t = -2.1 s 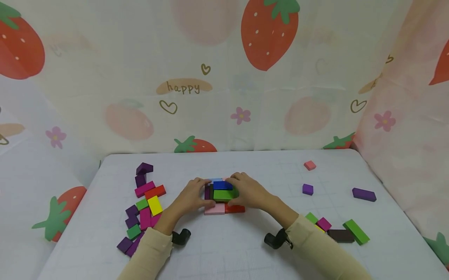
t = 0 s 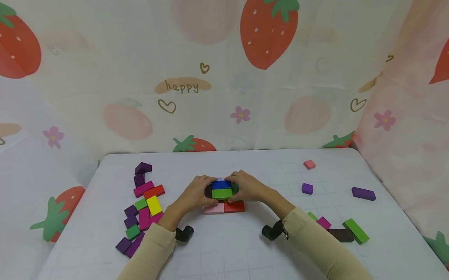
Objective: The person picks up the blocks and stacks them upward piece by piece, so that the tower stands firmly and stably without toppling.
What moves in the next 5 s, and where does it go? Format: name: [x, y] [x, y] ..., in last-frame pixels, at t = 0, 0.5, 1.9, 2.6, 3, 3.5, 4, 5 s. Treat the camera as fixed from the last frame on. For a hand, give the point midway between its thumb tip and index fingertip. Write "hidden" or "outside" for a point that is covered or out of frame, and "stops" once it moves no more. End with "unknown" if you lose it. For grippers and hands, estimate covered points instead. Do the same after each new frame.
left hand: [216, 187] [216, 187] [216, 188] [216, 187] [216, 187] [215, 187] [214, 187] [159, 186]

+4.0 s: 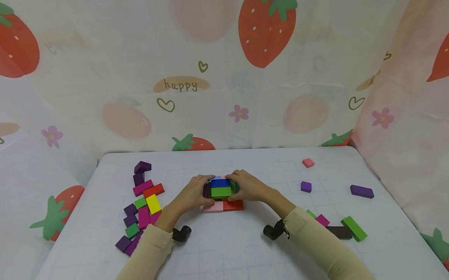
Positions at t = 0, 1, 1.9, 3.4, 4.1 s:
red rectangular block: [154, 191] [154, 191] [167, 187] [212, 184] [215, 186]
left hand: [213, 186] [158, 185] [167, 185] [213, 181] [216, 184]

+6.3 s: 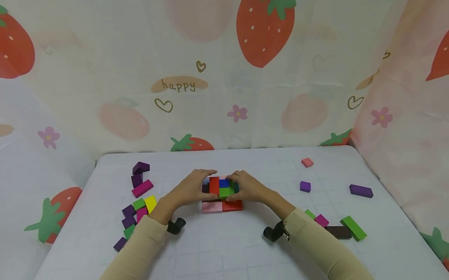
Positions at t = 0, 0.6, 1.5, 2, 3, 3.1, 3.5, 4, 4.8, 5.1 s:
yellow rectangular block: [150, 203] [150, 203] [153, 204] [155, 201] [175, 186] [178, 183] [192, 179] [220, 180] [224, 185] [224, 185]
left hand: [215, 181] [176, 177] [156, 201] [157, 199] [176, 184] [179, 181] [192, 178] [219, 179] [223, 182] [223, 183]

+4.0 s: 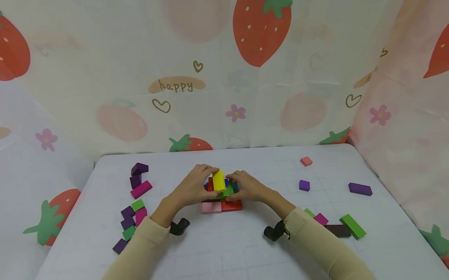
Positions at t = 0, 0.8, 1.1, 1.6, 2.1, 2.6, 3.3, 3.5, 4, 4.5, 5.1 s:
left hand: [217, 179] [222, 182] [222, 183] [219, 183] [220, 183] [220, 183] [216, 183] [211, 183] [205, 189] stops
right hand: [223, 185] [224, 186] [224, 186] [223, 185] [223, 185] [223, 184] [224, 185] [224, 185] [243, 178] [311, 190] [343, 225]

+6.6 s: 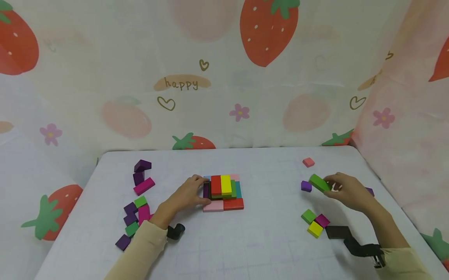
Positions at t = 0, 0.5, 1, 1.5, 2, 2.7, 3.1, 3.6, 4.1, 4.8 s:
long green block: [320, 184] [264, 164] [229, 170] [222, 175] stops
right hand: [313, 185] [263, 165] [229, 170] [221, 175] [221, 176] [220, 174] [247, 171] [303, 188] [330, 221] [336, 225]

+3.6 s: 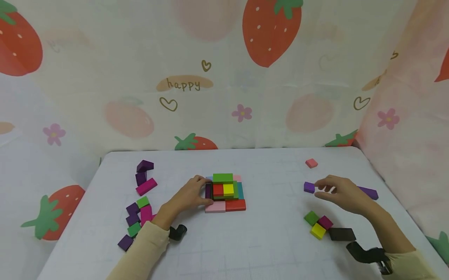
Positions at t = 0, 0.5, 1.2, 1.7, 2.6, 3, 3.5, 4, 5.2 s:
dark brown block: [342, 234] [341, 234] [347, 230] [304, 190] [231, 181] [224, 186] stops
right hand: [305, 189] [333, 223] [339, 226] [301, 190] [233, 181] [227, 185] [225, 186] [222, 181] [224, 181]

